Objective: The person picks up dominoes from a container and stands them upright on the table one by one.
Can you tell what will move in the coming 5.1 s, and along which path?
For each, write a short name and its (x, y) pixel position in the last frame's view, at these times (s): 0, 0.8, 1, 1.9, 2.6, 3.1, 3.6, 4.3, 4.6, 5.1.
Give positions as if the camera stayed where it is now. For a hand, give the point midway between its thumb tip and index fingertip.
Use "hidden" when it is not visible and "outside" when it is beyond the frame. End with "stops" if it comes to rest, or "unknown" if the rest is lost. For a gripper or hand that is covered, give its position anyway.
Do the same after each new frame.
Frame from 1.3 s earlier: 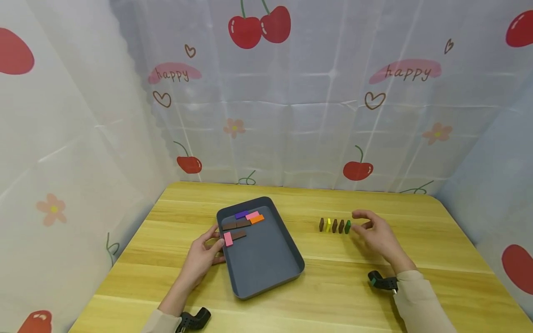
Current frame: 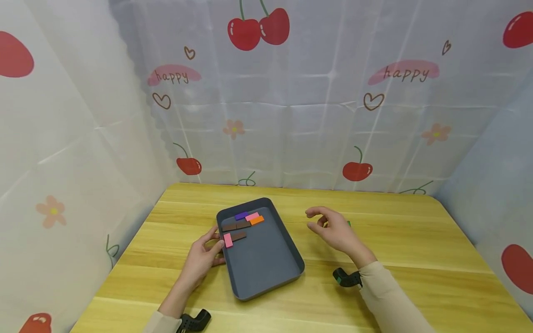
right hand: (309, 221) (278, 219) (270, 220) (249, 227) (238, 232) (236, 236) stops

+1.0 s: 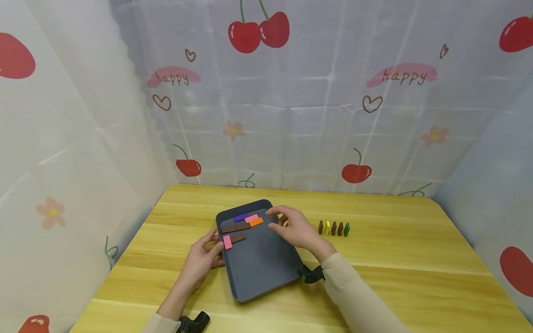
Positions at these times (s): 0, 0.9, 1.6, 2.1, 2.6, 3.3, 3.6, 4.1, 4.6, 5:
right hand: (269, 221) (248, 228) (238, 234) stops

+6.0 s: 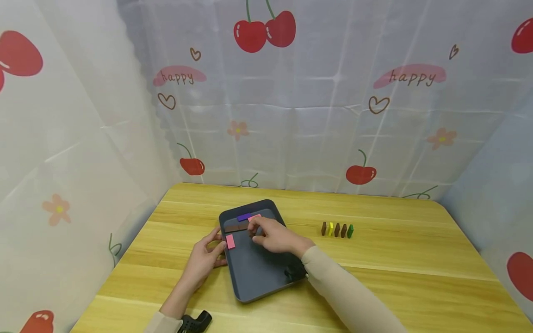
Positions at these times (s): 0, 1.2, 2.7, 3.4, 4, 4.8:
brown domino: (252, 233) (282, 230) (322, 234) (334, 239) (345, 243) (356, 240)
right hand: (252, 236) (279, 232) (323, 232) (336, 237) (347, 240) (358, 237)

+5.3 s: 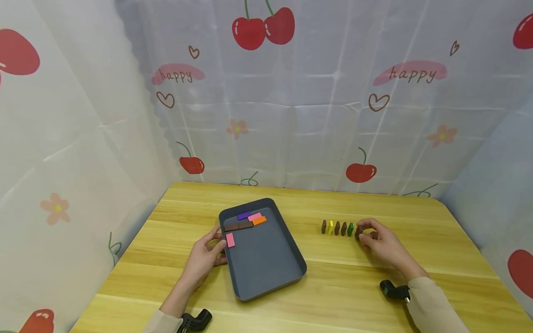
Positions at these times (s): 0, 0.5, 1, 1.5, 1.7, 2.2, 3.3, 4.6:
right hand: (361, 230) (360, 227) (359, 227) (358, 228) (358, 228) (358, 228) (359, 226) (325, 224)

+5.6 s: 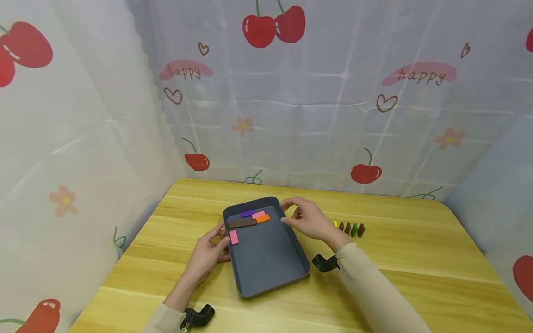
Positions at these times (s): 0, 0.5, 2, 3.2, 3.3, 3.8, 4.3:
right hand: (283, 215) (267, 217) (236, 235) (237, 237) stops

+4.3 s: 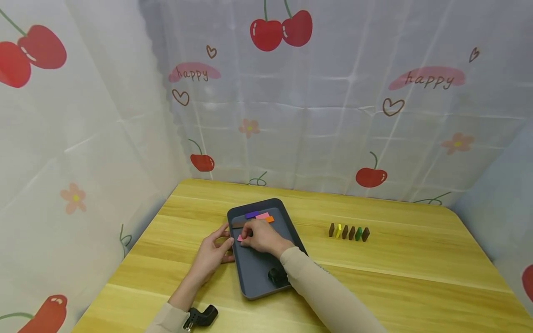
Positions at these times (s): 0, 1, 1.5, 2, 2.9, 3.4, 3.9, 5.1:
pink domino: (242, 238) (244, 236) (246, 234) (250, 230) (274, 226) (296, 229) (312, 234) (333, 240)
right hand: (243, 241) (245, 239) (247, 237) (251, 234) (276, 229) (297, 232) (312, 237) (334, 242)

